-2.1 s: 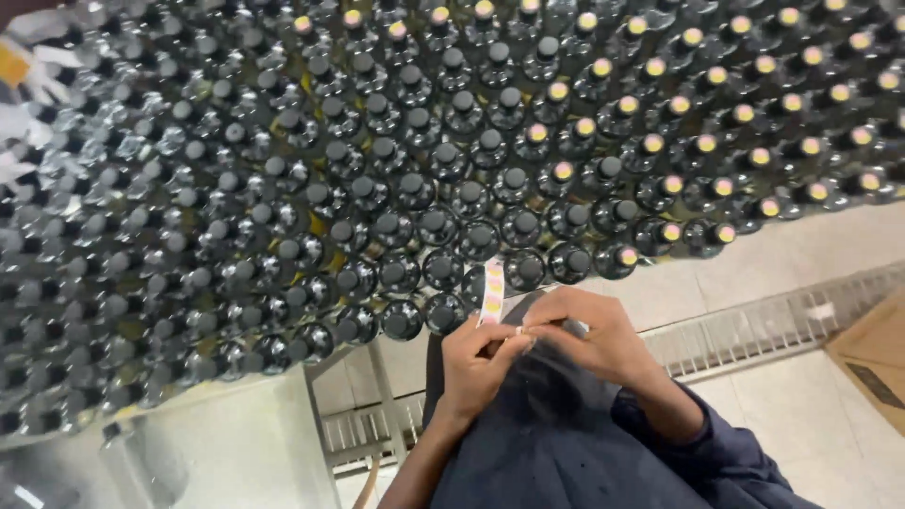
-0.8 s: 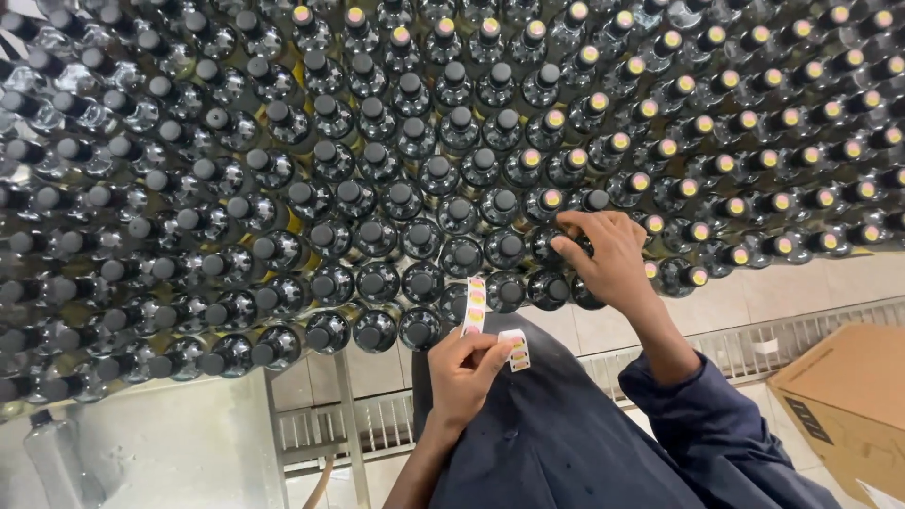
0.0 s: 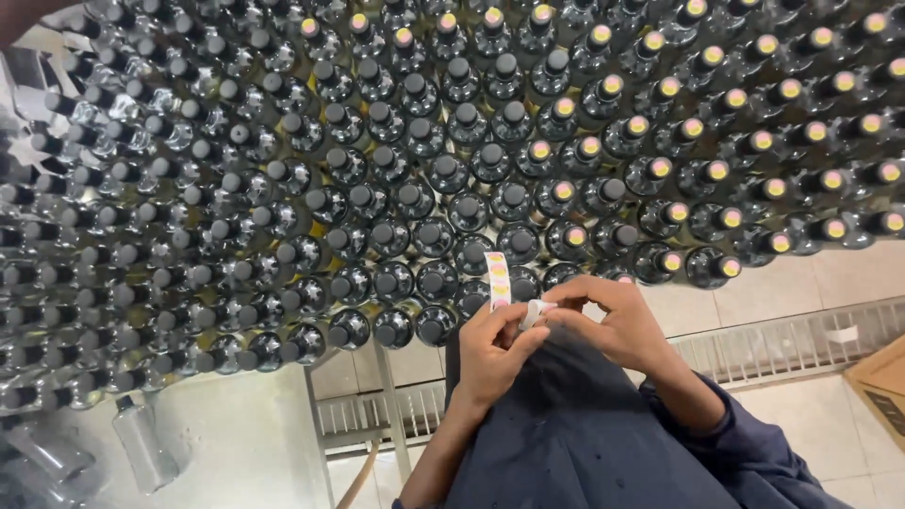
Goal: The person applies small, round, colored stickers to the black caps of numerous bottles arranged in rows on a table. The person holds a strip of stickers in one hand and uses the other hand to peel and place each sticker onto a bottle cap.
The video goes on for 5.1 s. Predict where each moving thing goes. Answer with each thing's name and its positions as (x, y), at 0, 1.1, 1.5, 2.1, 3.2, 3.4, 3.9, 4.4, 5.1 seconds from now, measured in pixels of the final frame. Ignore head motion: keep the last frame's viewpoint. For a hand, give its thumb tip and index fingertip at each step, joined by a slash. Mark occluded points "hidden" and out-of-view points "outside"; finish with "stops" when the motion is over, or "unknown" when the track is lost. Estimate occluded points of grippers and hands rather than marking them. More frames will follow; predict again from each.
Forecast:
white strip of round stickers: (499, 286) (526, 288) (519, 288) (522, 289) (523, 285) (528, 283) (492, 281) (512, 283) (522, 280)
round pink and yellow sticker: hidden hidden hidden hidden hidden hidden hidden (550, 307) (613, 190)
left hand: (543, 327)/(533, 315) (557, 327)/(550, 330) (550, 324)/(545, 330) (554, 327)/(546, 332) (553, 322)/(547, 329) (556, 320)/(551, 327) (548, 317)/(532, 304) (553, 313)/(546, 313) (563, 311)/(553, 318)
right hand: (549, 312)/(541, 299) (642, 235)/(640, 240) (632, 233)/(631, 238) (643, 233)/(640, 233) (621, 218)/(632, 225) (642, 205)/(641, 211) (551, 314)/(543, 299) (559, 305)/(552, 301) (620, 185)/(620, 185)

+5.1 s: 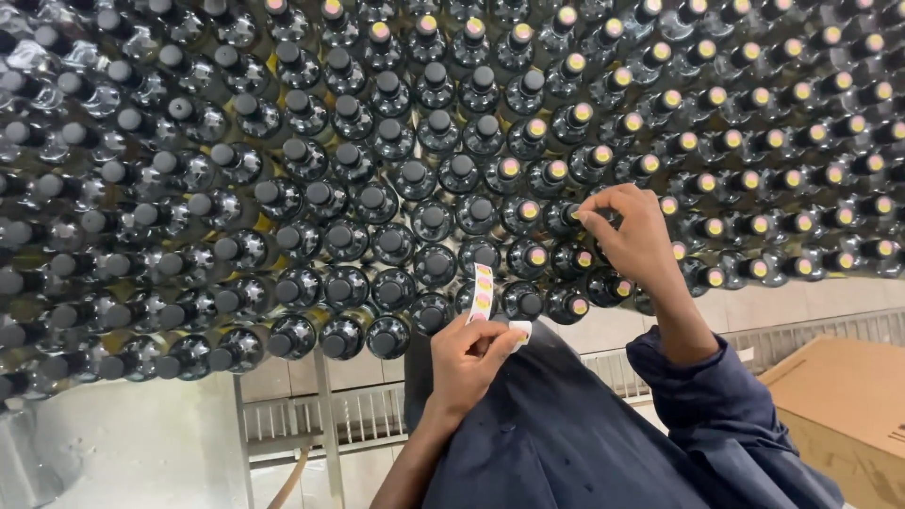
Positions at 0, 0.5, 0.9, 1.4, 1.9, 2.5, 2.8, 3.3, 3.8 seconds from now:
white strip of round stickers: (482, 297) (478, 294) (476, 293) (480, 303) (477, 303) (467, 302) (465, 300) (437, 304) (440, 298)
round pink and yellow sticker: hidden hidden hidden hidden hidden (504, 324) (520, 260) (485, 209) (482, 208)
left hand: (521, 330)/(510, 337) (514, 326)/(505, 335) (513, 326)/(503, 333) (519, 335)/(515, 339) (515, 329)/(508, 338) (504, 331)/(501, 329) (503, 331)/(498, 338) (475, 331)/(472, 338) (477, 327)/(475, 334)
right hand: (581, 210)/(581, 210) (576, 212)/(576, 212) (566, 224)/(579, 205) (582, 193)/(593, 202) (525, 337)/(516, 320) (511, 323)/(505, 317) (522, 257)/(524, 256) (487, 205)/(489, 201) (476, 208)/(483, 195)

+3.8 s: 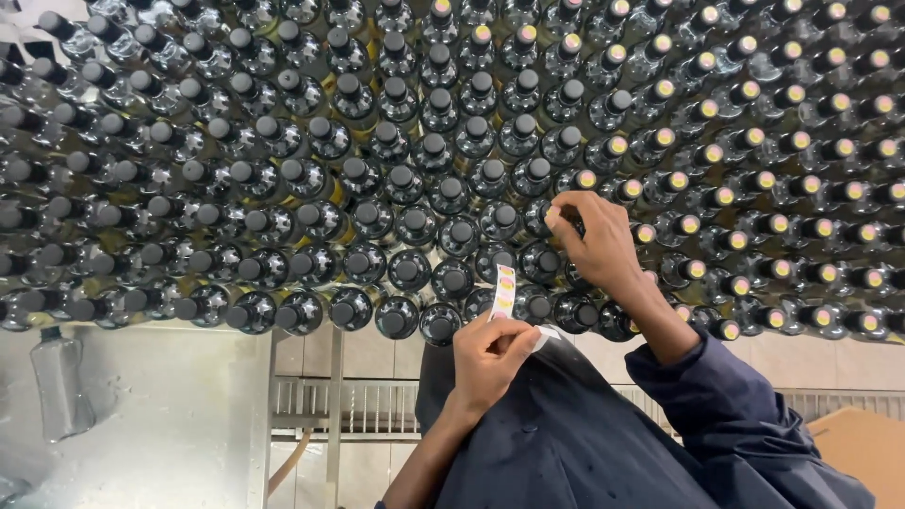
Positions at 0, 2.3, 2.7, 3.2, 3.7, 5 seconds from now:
white strip of round stickers: (503, 294) (701, 295) (667, 334) (567, 326) (509, 354) (545, 343)
left hand: (536, 327)/(533, 334) (722, 338)/(737, 327) (676, 368)/(712, 370) (535, 374)/(525, 326) (507, 365)/(505, 327) (545, 340)/(550, 329)
right hand: (547, 214)/(554, 203) (898, 274)/(864, 270) (671, 342)/(671, 335) (564, 337)/(580, 293) (505, 379)/(539, 316) (546, 346)/(548, 334)

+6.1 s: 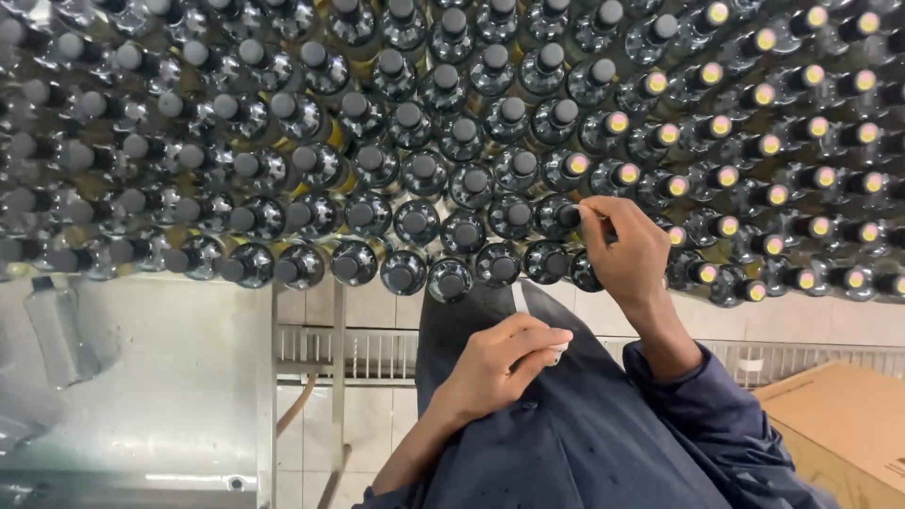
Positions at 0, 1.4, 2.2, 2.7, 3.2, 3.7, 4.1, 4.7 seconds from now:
white strip of round stickers: (557, 345) (550, 335) (551, 280) (545, 289) (544, 297) (547, 314) (544, 318) (511, 338)
round pink and yellow sticker: hidden hidden hidden hidden hidden hidden (545, 318) (520, 221)
left hand: (552, 351)/(568, 336) (546, 329)/(558, 306) (547, 311)/(543, 284) (541, 309)/(538, 300) (546, 313)/(543, 312) (550, 321)/(548, 323) (544, 318)/(540, 319) (519, 333)/(503, 324)
right hand: (584, 207)/(583, 209) (587, 225)/(564, 203) (556, 285)/(556, 256) (552, 302)/(555, 285) (551, 304)/(553, 285) (549, 319)/(548, 290) (546, 321)/(548, 315) (519, 217)/(522, 215)

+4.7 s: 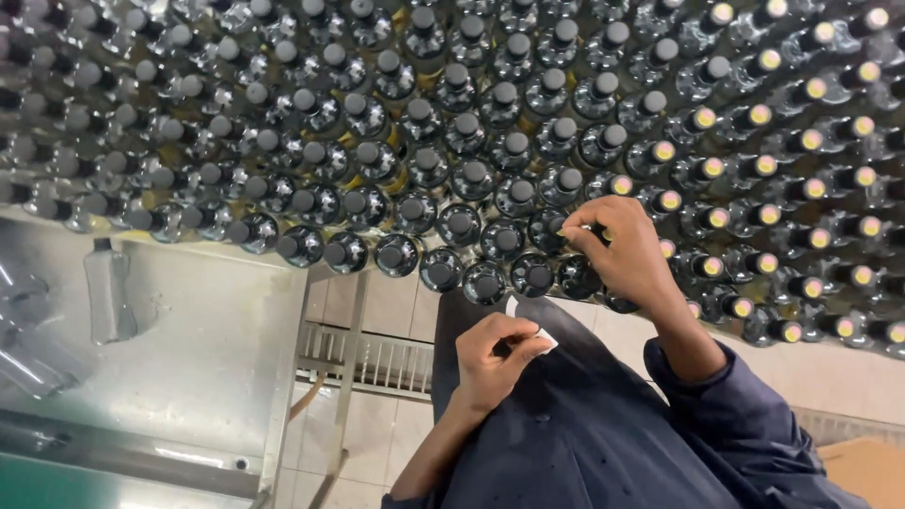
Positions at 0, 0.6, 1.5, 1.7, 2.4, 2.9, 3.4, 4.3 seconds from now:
white strip of round stickers: (543, 339) (539, 337) (574, 307) (584, 309) (565, 308) (562, 330) (549, 324) (555, 326)
round pink and yellow sticker: hidden hidden hidden hidden (567, 305) (579, 179) (568, 179) (567, 179)
left hand: (552, 336)/(536, 325) (548, 333)/(532, 324) (578, 307)/(561, 289) (588, 319)/(581, 286) (563, 301)/(564, 297) (572, 323)/(559, 324) (558, 320)/(549, 318) (563, 321)/(554, 321)
right hand: (562, 228)/(565, 226) (557, 227)/(560, 199) (590, 309)/(589, 296) (597, 305)/(594, 295) (573, 308)/(571, 302) (584, 176)/(584, 176) (574, 177)/(575, 173) (572, 178)/(572, 173)

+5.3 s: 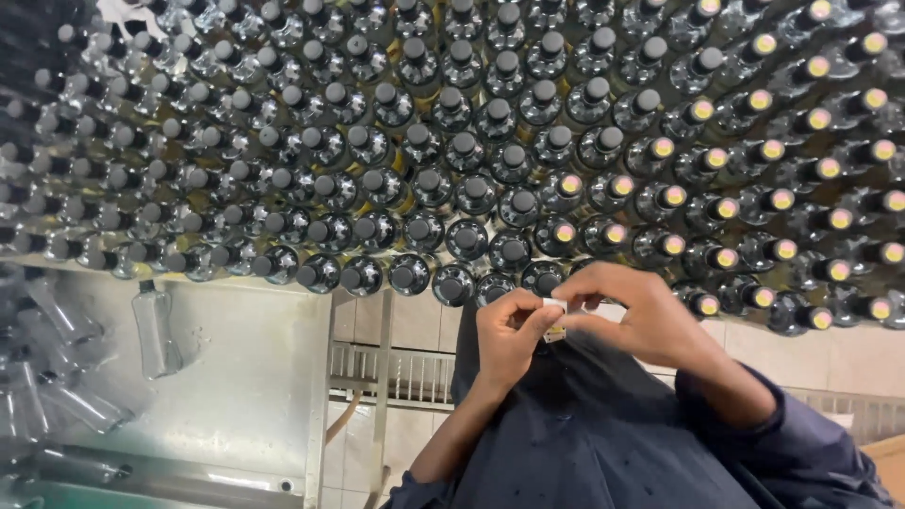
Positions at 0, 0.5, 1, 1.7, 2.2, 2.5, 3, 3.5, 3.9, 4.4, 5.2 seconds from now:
white strip of round stickers: (554, 317) (565, 306) (576, 317) (579, 308) (584, 311) (591, 316) (597, 306) (607, 293) (614, 297) (602, 296) (599, 295)
round pink and yellow sticker: hidden (568, 303) (612, 132) (612, 138) (608, 133) (615, 136) stops
round pink and yellow sticker: hidden hidden hidden hidden hidden hidden hidden (608, 290) (665, 147) (651, 101) (636, 104)
left hand: (563, 305)/(550, 319) (564, 305)/(563, 301) (578, 308)/(567, 326) (581, 300)/(569, 319) (590, 304)/(573, 323) (598, 307)/(577, 328) (603, 307)/(587, 288) (609, 293)/(603, 303) (619, 287)/(603, 314) (605, 293)/(593, 311) (602, 294)/(593, 311)
right hand: (564, 314)/(555, 293) (573, 305)/(566, 294) (613, 141)/(615, 136) (616, 137)/(616, 134) (606, 130)/(614, 122) (636, 132)/(633, 118) (617, 294)/(604, 287) (623, 287)/(612, 282) (672, 148)/(670, 147) (657, 93)/(656, 105) (636, 98)/(645, 87)

